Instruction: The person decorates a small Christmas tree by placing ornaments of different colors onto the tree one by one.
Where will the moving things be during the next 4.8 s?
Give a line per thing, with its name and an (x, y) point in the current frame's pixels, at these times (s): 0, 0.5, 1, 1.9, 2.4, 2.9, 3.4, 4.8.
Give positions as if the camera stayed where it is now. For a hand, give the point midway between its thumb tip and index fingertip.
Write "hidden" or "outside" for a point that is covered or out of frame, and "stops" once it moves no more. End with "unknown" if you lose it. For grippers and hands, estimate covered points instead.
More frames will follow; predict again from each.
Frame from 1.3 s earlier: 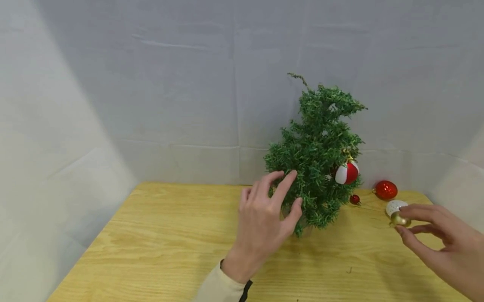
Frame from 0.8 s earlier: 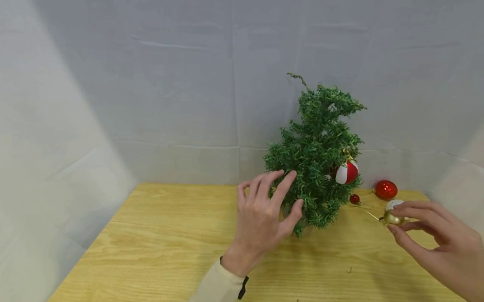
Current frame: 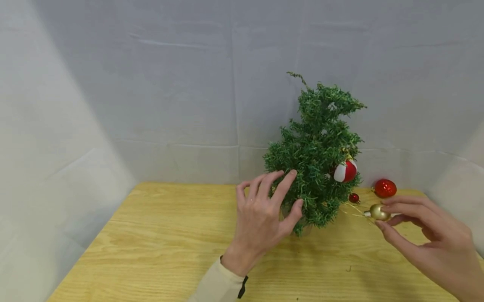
small gold ball ornament: (380, 212) (369, 210) (360, 209) (343, 214) (341, 217) (338, 223) (337, 234) (302, 219)
left hand: (291, 184) (290, 184) (293, 192) (299, 209) (295, 208) (296, 209) (295, 214) (282, 205)
right hand: (366, 219) (363, 221) (355, 221) (336, 222) (329, 228) (323, 231) (308, 230) (299, 205)

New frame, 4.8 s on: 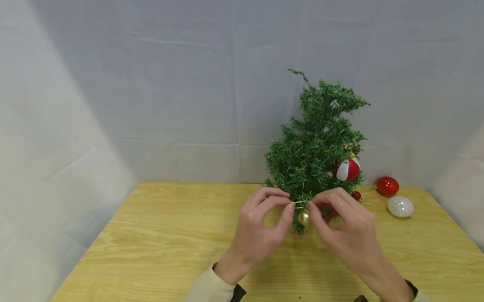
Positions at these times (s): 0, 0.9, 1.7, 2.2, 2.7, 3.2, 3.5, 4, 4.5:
small gold ball ornament: (305, 218) (303, 219) (308, 224) (311, 228) stops
left hand: (285, 204) (290, 205) (290, 213) (276, 209) (271, 197) (269, 192) (272, 189) (278, 192) (280, 195)
right hand: (301, 204) (302, 213) (302, 220) (311, 220) (351, 217) (379, 210) (385, 209) (391, 207) (390, 205)

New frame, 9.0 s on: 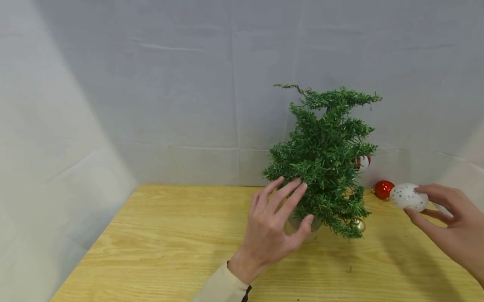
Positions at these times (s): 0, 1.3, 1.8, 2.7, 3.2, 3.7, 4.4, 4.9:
white speckled ball ornament: (408, 198) (397, 214) (387, 214) (347, 219) (339, 221) (344, 224) (340, 237) (334, 241)
left hand: (301, 198) (300, 204) (299, 206) (302, 214) (297, 215) (289, 214) stops
right hand: (400, 196) (397, 209) (390, 209) (349, 214) (343, 216) (346, 218) (331, 231) (309, 231)

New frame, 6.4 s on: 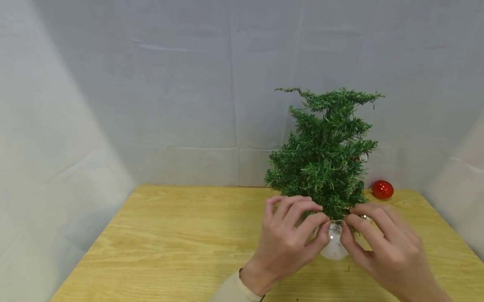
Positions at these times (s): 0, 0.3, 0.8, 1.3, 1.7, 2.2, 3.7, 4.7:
white speckled ball ornament: (335, 242) (336, 238) (339, 229) (338, 231) (335, 238) stops
left hand: (317, 218) (318, 213) (320, 202) (319, 199) (318, 206) (317, 207) (301, 208) (281, 184)
right hand: (336, 223) (338, 217) (337, 202) (336, 203) (335, 214) (332, 213) (339, 213) (398, 189)

